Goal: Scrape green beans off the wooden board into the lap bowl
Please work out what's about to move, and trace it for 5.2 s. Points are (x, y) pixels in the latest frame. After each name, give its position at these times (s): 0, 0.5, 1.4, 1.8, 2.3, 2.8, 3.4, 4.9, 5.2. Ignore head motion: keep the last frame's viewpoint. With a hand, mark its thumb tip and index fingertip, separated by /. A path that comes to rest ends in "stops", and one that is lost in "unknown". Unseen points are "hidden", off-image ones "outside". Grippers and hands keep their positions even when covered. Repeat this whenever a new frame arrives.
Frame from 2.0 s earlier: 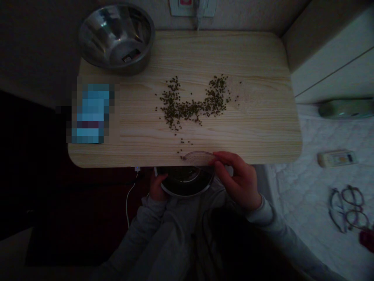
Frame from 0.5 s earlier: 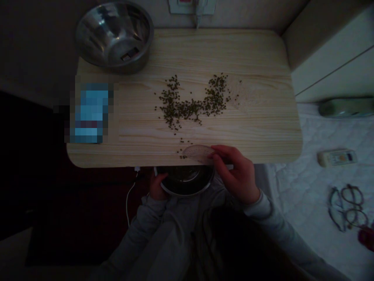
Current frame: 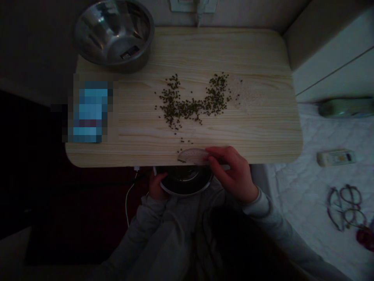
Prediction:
clear plastic protractor: (194, 156) (199, 150) (197, 153) (196, 158) (198, 147) (193, 146) (193, 153) (199, 133) (200, 138)
right hand: (211, 163)/(205, 151) (217, 156)/(211, 143) (213, 155)/(207, 145) (213, 159)/(204, 151) (216, 152)/(210, 140) (211, 152)/(203, 140) (211, 155)/(203, 145) (217, 133)/(210, 124) (217, 136)/(209, 127)

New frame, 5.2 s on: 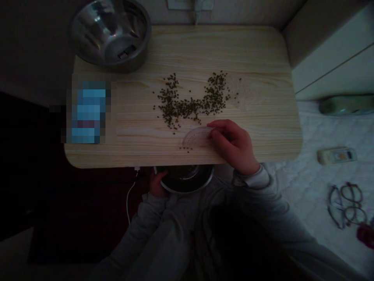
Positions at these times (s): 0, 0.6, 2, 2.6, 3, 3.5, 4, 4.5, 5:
clear plastic protractor: (198, 137) (194, 138) (202, 154) (204, 154) (200, 146) (202, 151) (199, 154) (200, 157) (194, 145)
small group of green beans: (185, 148) (186, 149) (187, 157) (183, 154) (183, 154) (183, 156) (182, 157) (180, 154) (180, 154)
left hand: (168, 175)/(166, 173) (167, 173)/(166, 172) (170, 171)/(171, 168) (170, 170)/(170, 166) (171, 170)/(170, 167) (170, 171)/(170, 169) (171, 173)/(170, 172) (171, 171)/(171, 169) (169, 170)/(170, 167)
right hand: (215, 135)/(208, 127) (212, 138)/(205, 128) (220, 159)/(214, 147) (223, 156)/(216, 146) (219, 148)/(212, 138) (219, 151)/(212, 142) (216, 154)/(209, 145) (215, 156)/(207, 149) (213, 146)/(205, 137)

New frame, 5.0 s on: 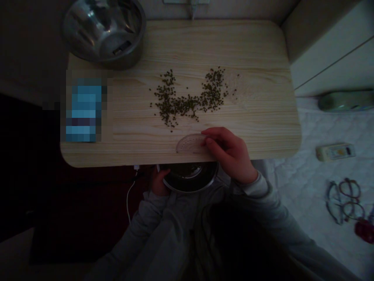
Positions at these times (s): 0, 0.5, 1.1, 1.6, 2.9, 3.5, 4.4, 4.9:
clear plastic protractor: (192, 143) (192, 147) (190, 148) (189, 151) (192, 153) stops
small group of green beans: (177, 152) (176, 157) (175, 158) (174, 159) hidden hidden hidden hidden
right hand: (210, 143)/(202, 135) (208, 147)/(201, 139) (207, 149)/(200, 139) (205, 150)/(197, 142) stops

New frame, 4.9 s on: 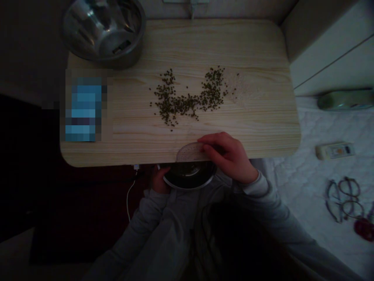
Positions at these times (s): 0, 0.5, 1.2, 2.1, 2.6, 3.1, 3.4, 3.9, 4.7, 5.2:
clear plastic protractor: (192, 152) (192, 152) (195, 150) (231, 112) (211, 122) (166, 149) (182, 144) (200, 136) (189, 131) (196, 137)
steel bowl with beans: (189, 173) (189, 173) (189, 174) (194, 178) (192, 176) (186, 178) (183, 179) (189, 178) stops
right hand: (207, 150)/(198, 143) (207, 150)/(198, 143) (212, 145)/(204, 137) (248, 120)/(248, 110) (225, 137)/(219, 127) (174, 167)/(166, 155) (190, 158)/(183, 149) (206, 151)/(200, 140) (192, 143)/(188, 135) (200, 149)/(197, 140)

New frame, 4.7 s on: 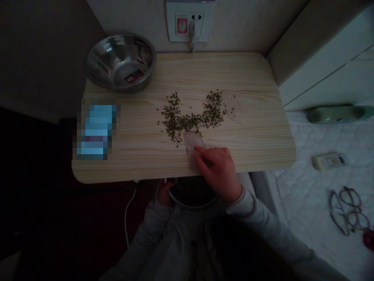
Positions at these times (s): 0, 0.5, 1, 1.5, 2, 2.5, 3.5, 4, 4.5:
clear plastic protractor: (195, 147) (201, 152) (208, 153) (218, 151) (244, 137) (215, 149) (212, 146) (213, 144) (213, 142)
right hand: (198, 159)/(193, 150) (205, 163)/(201, 154) (213, 166)/(209, 157) (224, 161)/(220, 152) (249, 148)/(244, 138) (225, 158)/(219, 151) (222, 153)/(215, 148) (223, 153)/(216, 148) (222, 151)/(215, 145)

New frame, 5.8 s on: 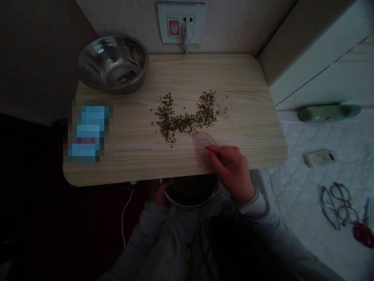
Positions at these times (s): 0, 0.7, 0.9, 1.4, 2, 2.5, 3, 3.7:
clear plastic protractor: (204, 146) (204, 143) (201, 143) (202, 140) (204, 119) stops
right hand: (211, 155)/(206, 149) (209, 151)/(204, 145) (207, 152)/(202, 146) (208, 149)/(203, 143) (220, 120)/(214, 114) stops

